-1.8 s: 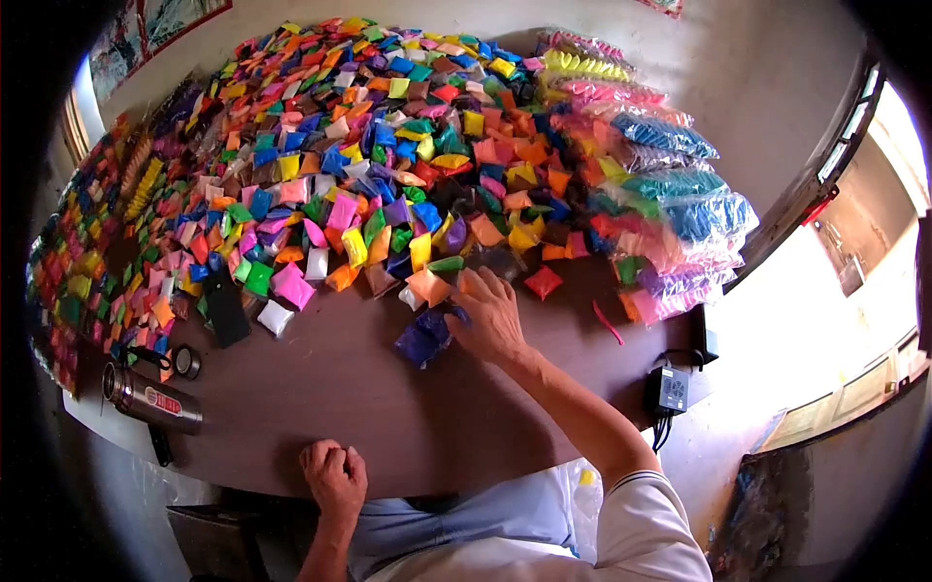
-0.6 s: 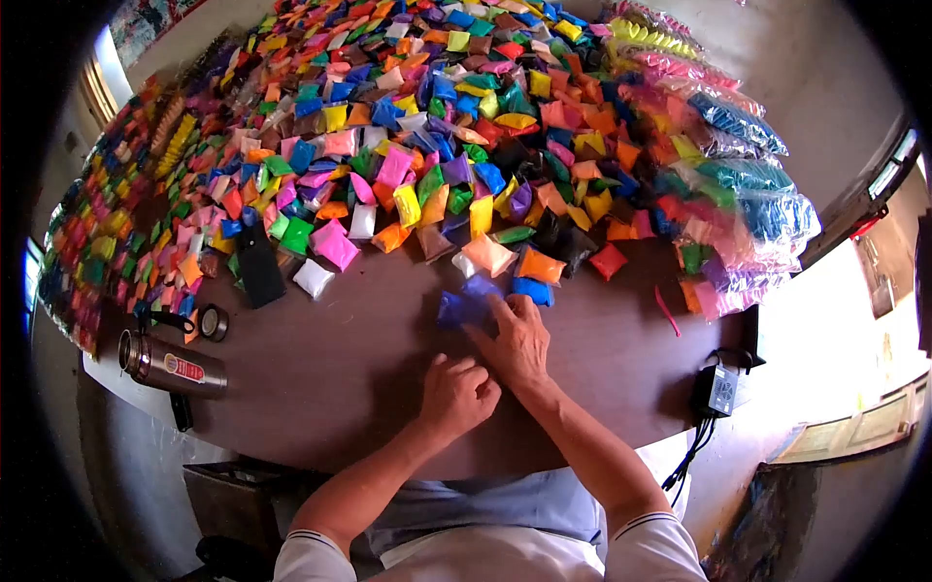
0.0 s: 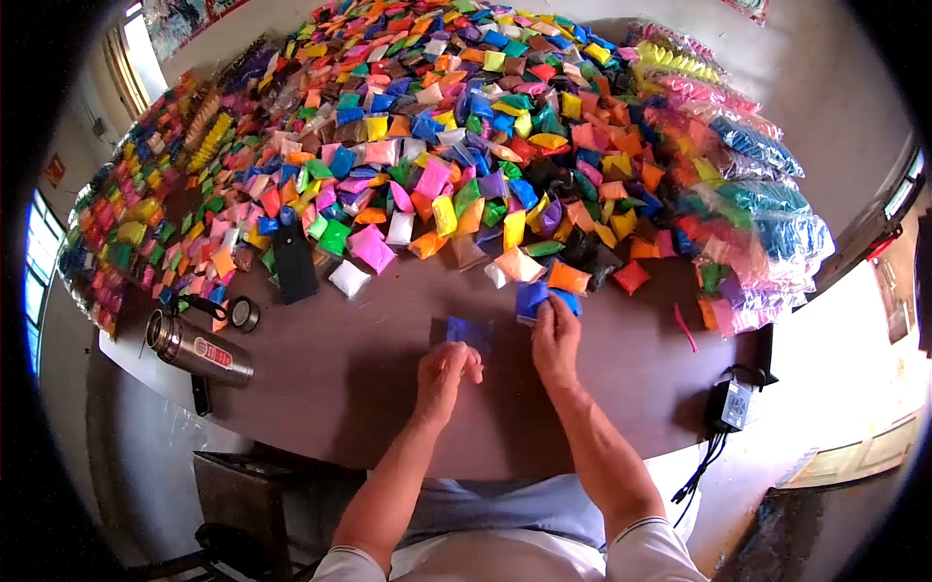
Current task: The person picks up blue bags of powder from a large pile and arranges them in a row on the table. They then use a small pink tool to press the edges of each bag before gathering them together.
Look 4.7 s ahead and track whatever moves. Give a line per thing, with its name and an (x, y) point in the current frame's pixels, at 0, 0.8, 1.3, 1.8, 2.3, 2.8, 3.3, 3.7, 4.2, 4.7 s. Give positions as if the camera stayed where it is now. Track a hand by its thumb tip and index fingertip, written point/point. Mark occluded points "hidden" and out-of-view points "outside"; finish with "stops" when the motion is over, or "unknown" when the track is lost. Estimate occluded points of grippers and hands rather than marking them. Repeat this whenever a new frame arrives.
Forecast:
indigo blue powder bag: (532, 301) (491, 340) (496, 349) stops
left hand: (461, 347)/(474, 364) (492, 365)/(491, 363) (492, 366)/(490, 371) (481, 359)/(492, 379) (493, 367)/(495, 371) (486, 364)/(489, 377) (484, 362)/(487, 381) (487, 364)/(486, 382) (485, 363)/(488, 387) (486, 362)/(487, 391)
right hand: (537, 306)/(538, 294) (488, 345)/(487, 342) (490, 344)/(490, 356) (510, 354)/(487, 344) (487, 355)/(488, 344) (495, 338)/(492, 360) (486, 353)/(488, 365) (488, 345)/(489, 364) (496, 336)/(486, 357) (500, 338)/(478, 353)

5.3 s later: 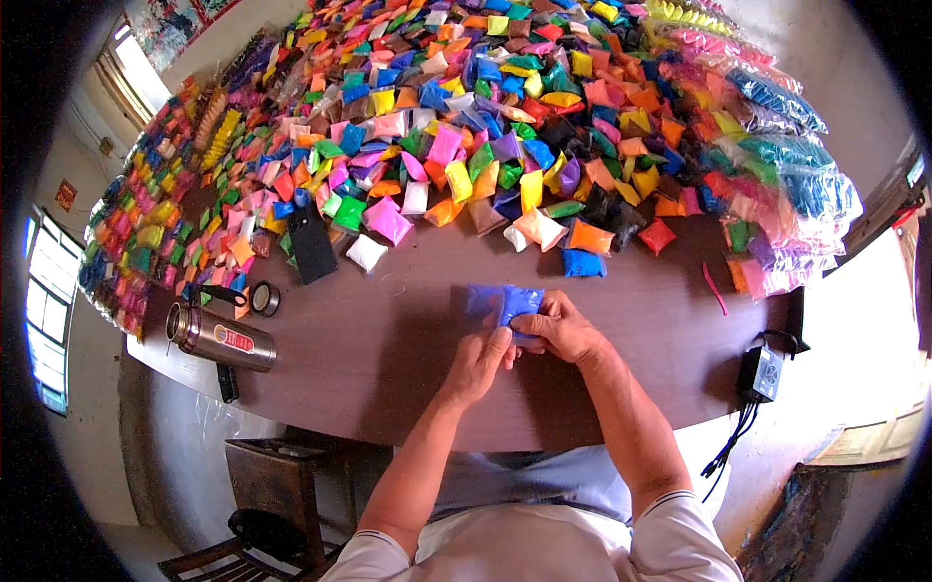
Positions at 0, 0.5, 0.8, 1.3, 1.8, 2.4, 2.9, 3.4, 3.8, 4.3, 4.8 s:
left hand: (508, 330)/(517, 324) (505, 327)/(510, 362) (505, 326)/(514, 356) (511, 333)/(520, 345) (515, 335)/(516, 350) (511, 333)/(512, 354) (515, 336)/(515, 354) (504, 329)/(510, 359) (503, 331)/(509, 358) (516, 337)/(516, 348) (509, 333)/(511, 350)
right hand: (515, 319)/(500, 324) (522, 310)/(498, 316) (549, 292)/(505, 302) (508, 328)/(514, 314) (506, 317)/(508, 323) (510, 322)/(515, 333) (522, 307)/(529, 302) (532, 314)/(523, 316) (541, 307)/(505, 297) (515, 323)/(511, 312) (515, 312)/(510, 317)

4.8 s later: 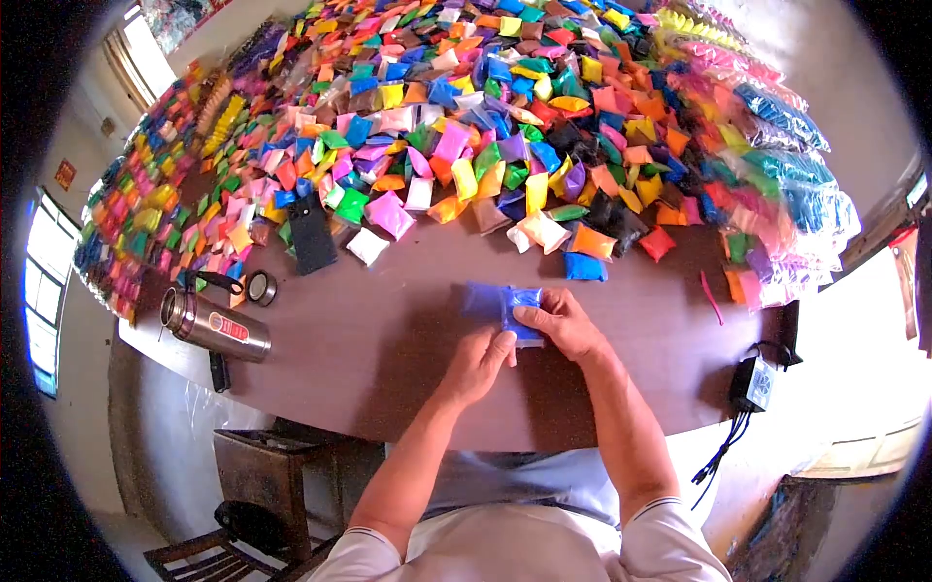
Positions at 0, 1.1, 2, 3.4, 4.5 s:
indigo blue powder bag: (523, 314) (520, 313) (505, 291) (362, 318) (362, 318)
indigo blue powder bag: (482, 300) (482, 300) (482, 300) (486, 302) (518, 321)
left hand: (511, 333)/(511, 350) (508, 332)/(508, 353) (527, 356)/(515, 357) (522, 354)/(512, 359) (519, 348)/(513, 345)
right hand: (518, 312)/(512, 317) (519, 321)/(524, 333) (513, 289)/(513, 272) (502, 302)/(507, 280) (505, 320)/(505, 313)

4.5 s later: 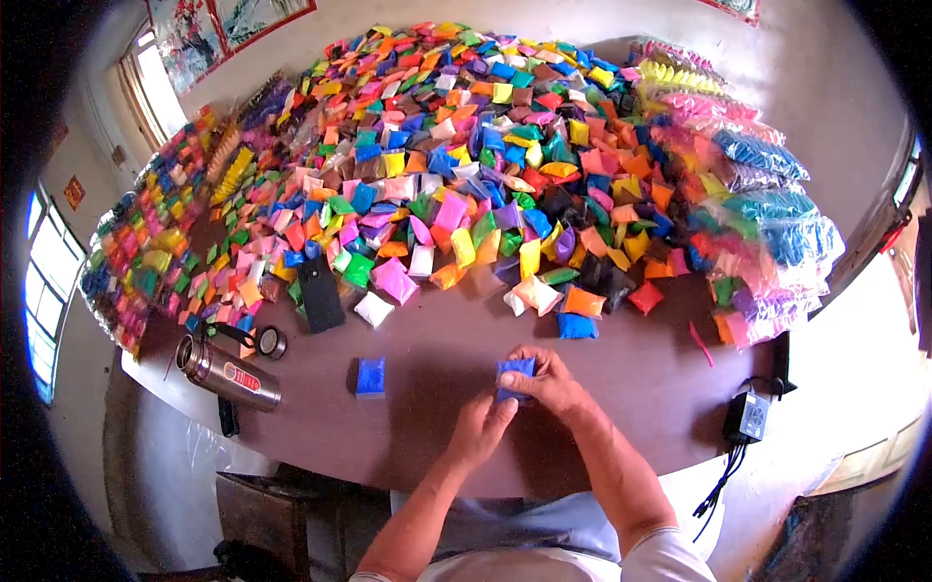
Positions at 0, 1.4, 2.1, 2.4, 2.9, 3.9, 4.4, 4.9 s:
left hand: (516, 403)/(511, 400) (494, 390)/(502, 415) stops

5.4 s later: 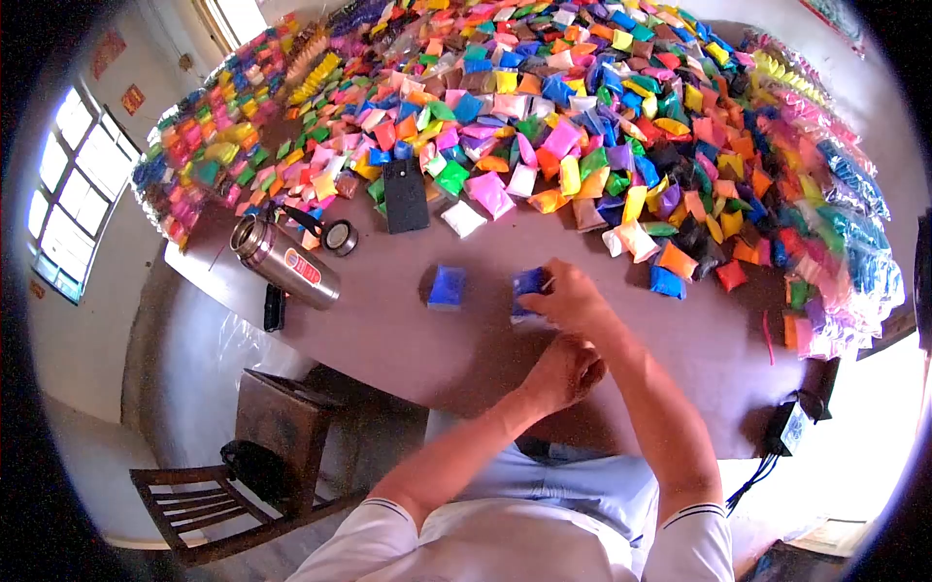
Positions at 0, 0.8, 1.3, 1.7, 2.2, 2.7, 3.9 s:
indigo blue powder bag: (530, 292) (485, 289) stops
orange powder bag: (676, 260) (676, 260) (676, 260) (676, 260) (676, 260) (675, 267) (751, 309)
left hand: (602, 371)/(606, 349) (601, 354)/(596, 351) stops
right hand: (526, 301)/(546, 278) (540, 274)/(539, 279) unknown

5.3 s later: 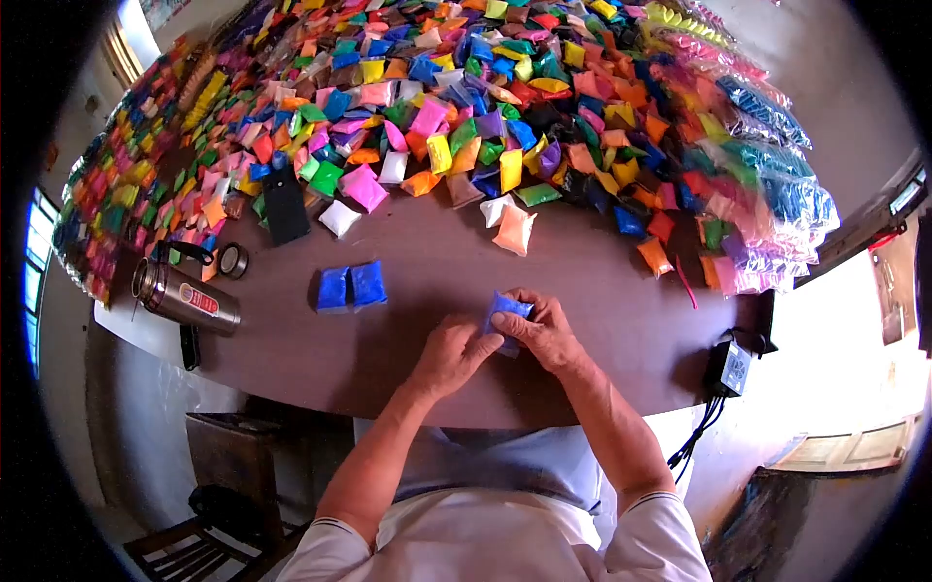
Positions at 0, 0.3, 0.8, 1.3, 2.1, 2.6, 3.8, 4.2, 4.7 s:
left hand: (502, 338)/(488, 331) (493, 330)/(483, 332) (494, 330)/(480, 337) (490, 324)/(482, 338) (485, 323)/(484, 337) (495, 333)/(488, 335) (490, 328)/(484, 343) stops
right hand: (496, 317)/(493, 308) (493, 314)/(490, 317) (498, 307)/(494, 324) (518, 319)/(497, 317) (501, 311)/(494, 315) (497, 309)/(491, 320) (510, 297)/(497, 317) (504, 309)/(494, 319) (495, 317)/(490, 326)

